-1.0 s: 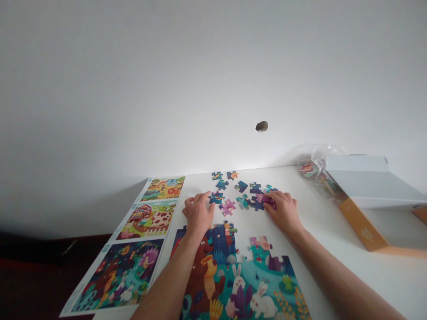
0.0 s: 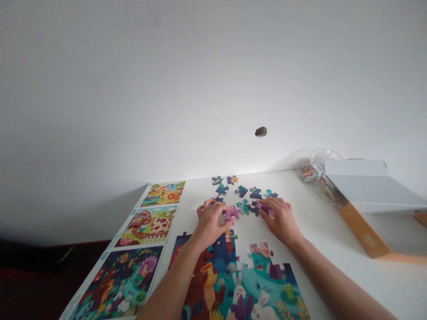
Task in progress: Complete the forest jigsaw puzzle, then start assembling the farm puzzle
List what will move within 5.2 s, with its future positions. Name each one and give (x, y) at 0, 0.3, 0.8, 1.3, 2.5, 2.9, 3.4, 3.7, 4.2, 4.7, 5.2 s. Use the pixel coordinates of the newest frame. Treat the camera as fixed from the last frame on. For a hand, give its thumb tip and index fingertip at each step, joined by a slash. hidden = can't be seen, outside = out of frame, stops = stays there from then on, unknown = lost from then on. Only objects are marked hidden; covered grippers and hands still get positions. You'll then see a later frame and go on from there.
pink jigsaw piece: (232, 213) (245, 229) (245, 252) (252, 217) stops
navy and teal jigsaw piece: (241, 191) (241, 191) (241, 191) (241, 191) (241, 191) (239, 187) (243, 250) stops
left hand: (230, 221)/(230, 213) (241, 229)/(241, 227) (238, 229)/(242, 233) (221, 211)/(224, 204) (227, 217)/(233, 214) (226, 216)/(232, 212) (225, 216)/(231, 213) (225, 215)/(231, 213) (227, 219)/(234, 216) (233, 240)/(242, 231) (235, 239)/(243, 232)
right hand: (261, 211)/(258, 203) (247, 229)/(243, 218) (245, 244)/(248, 246) (257, 212)/(256, 213) (245, 196)/(250, 190) (240, 191)/(241, 185) (244, 243)/(246, 244) (242, 249)/(245, 248) (243, 250)/(243, 244) (244, 259)/(242, 245) (244, 260)/(245, 248)

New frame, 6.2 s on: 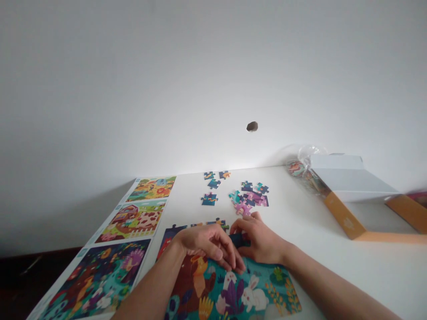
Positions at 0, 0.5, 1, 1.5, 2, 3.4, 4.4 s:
navy and teal jigsaw piece: (238, 239) (236, 232) (279, 192) (268, 193) (278, 194) (268, 240) (264, 205)
left hand: (220, 261)/(234, 271) (216, 267)/(237, 273) (216, 266)/(233, 277) (217, 264)/(229, 278) (218, 264)/(229, 278) (217, 264)/(226, 275) (208, 197)/(211, 197)
right hand: (240, 251)/(234, 236) (236, 237)/(235, 233) (279, 190)/(282, 184) (265, 194)/(264, 191) (283, 195)/(271, 182) (266, 236)/(264, 231) (263, 200)/(263, 201)

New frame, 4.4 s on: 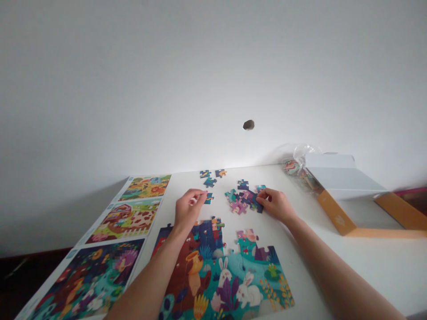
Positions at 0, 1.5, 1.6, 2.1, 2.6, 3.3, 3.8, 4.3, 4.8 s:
navy and teal jigsaw piece: (260, 204) (257, 201) (257, 201) (255, 202) (253, 202) (236, 212) stops
teal-blue jigsaw piece: (209, 182) (204, 190) (206, 193) (219, 208) (218, 206) (226, 215) (221, 211) stops
left hand: (204, 196)/(207, 196) (200, 196)/(196, 191) (199, 194)/(197, 193) (218, 213)/(222, 204) (221, 206)/(222, 207) (228, 218)/(235, 220) (228, 212)/(230, 210) stops
right hand: (259, 199)/(259, 200) (258, 194)/(257, 197) (258, 194)/(258, 197) (250, 201)/(248, 201) (247, 200)/(245, 205) (237, 212)/(236, 206) (238, 212)/(240, 210) stops

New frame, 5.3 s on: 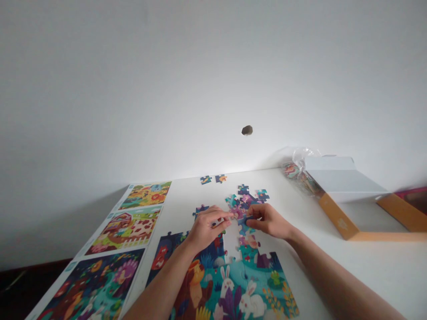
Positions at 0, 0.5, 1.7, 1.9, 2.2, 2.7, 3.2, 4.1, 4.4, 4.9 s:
navy and teal jigsaw piece: (247, 224) (268, 241) (263, 199) (260, 200) (260, 200) (263, 195) stops
teal-blue jigsaw piece: (225, 219) hidden hidden hidden hidden hidden hidden hidden (210, 205) (211, 203)
dark blue jigsaw piece: (202, 212) (202, 212) (206, 208) (206, 209) (205, 209) (203, 209) (210, 210) (229, 223) (235, 215) (249, 207)
left hand: (230, 222)/(234, 217) (239, 242)/(242, 242) (210, 211)/(202, 204) (210, 211)/(204, 205) (209, 211)/(206, 201) (209, 211)/(199, 205) (207, 199)/(206, 197) (228, 217)/(230, 210) (216, 205)/(219, 202) (208, 205)/(206, 198)
right hand: (247, 223)/(249, 223) (267, 239)/(262, 234) (261, 196)/(258, 193) (260, 195)/(257, 193) (259, 195)/(257, 192) (266, 188)/(265, 187) (266, 193)/(264, 191) (234, 223)/(230, 214) (240, 212)/(240, 208) (242, 215)/(244, 192)

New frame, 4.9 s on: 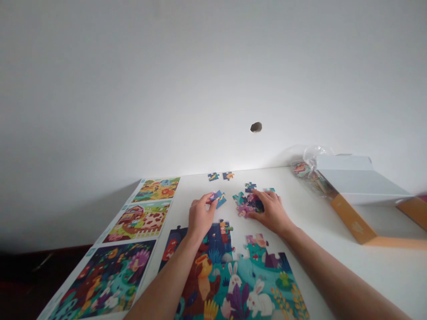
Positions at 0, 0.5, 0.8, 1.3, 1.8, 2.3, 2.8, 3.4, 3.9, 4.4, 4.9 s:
pink jigsaw piece: (246, 211) (246, 211) (245, 210) (252, 221) (252, 224) stops
purple jigsaw piece: (254, 199) (254, 199) (254, 199) (254, 199) (254, 199) (254, 199) (254, 199) (256, 200) (255, 205) (248, 211) (262, 222)
left hand: (215, 201)/(214, 194) (225, 209)/(228, 200) (229, 216)/(235, 210) (239, 233)/(243, 234) (243, 252)/(252, 243) (243, 252)/(253, 240) (241, 253)/(251, 241) (240, 248)/(250, 240) (241, 244)/(250, 237) (241, 224)/(244, 219) (244, 238)/(250, 236)
right hand: (249, 213)/(251, 190) (252, 212)/(245, 199) (249, 217)/(245, 201) (254, 217)/(248, 216) (255, 218)/(246, 221) (253, 228)/(245, 221) (254, 213)/(254, 194) (258, 205)/(257, 193) (260, 203)/(256, 199) (250, 218)/(250, 209) (265, 219)/(266, 215)

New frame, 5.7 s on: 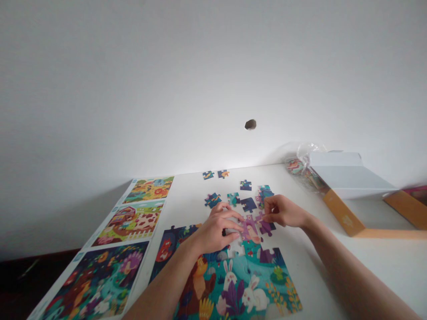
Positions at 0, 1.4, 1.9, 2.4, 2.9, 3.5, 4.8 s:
navy and teal jigsaw piece: (266, 194) (266, 194) (266, 194) (267, 194) (268, 194) (275, 196) (279, 196)
left hand: (239, 235)/(246, 234) (240, 239)/(245, 235) (237, 227)/(242, 226) (216, 196)/(218, 197) (216, 197)/(218, 199) (216, 197)/(218, 199) (231, 217)/(236, 213)
right hand: (265, 220)/(271, 218) (266, 242)/(272, 230) (264, 199)/(272, 201) (264, 200)/(267, 195) (273, 199)/(270, 191) (272, 196)/(277, 191) (256, 205)/(251, 203)

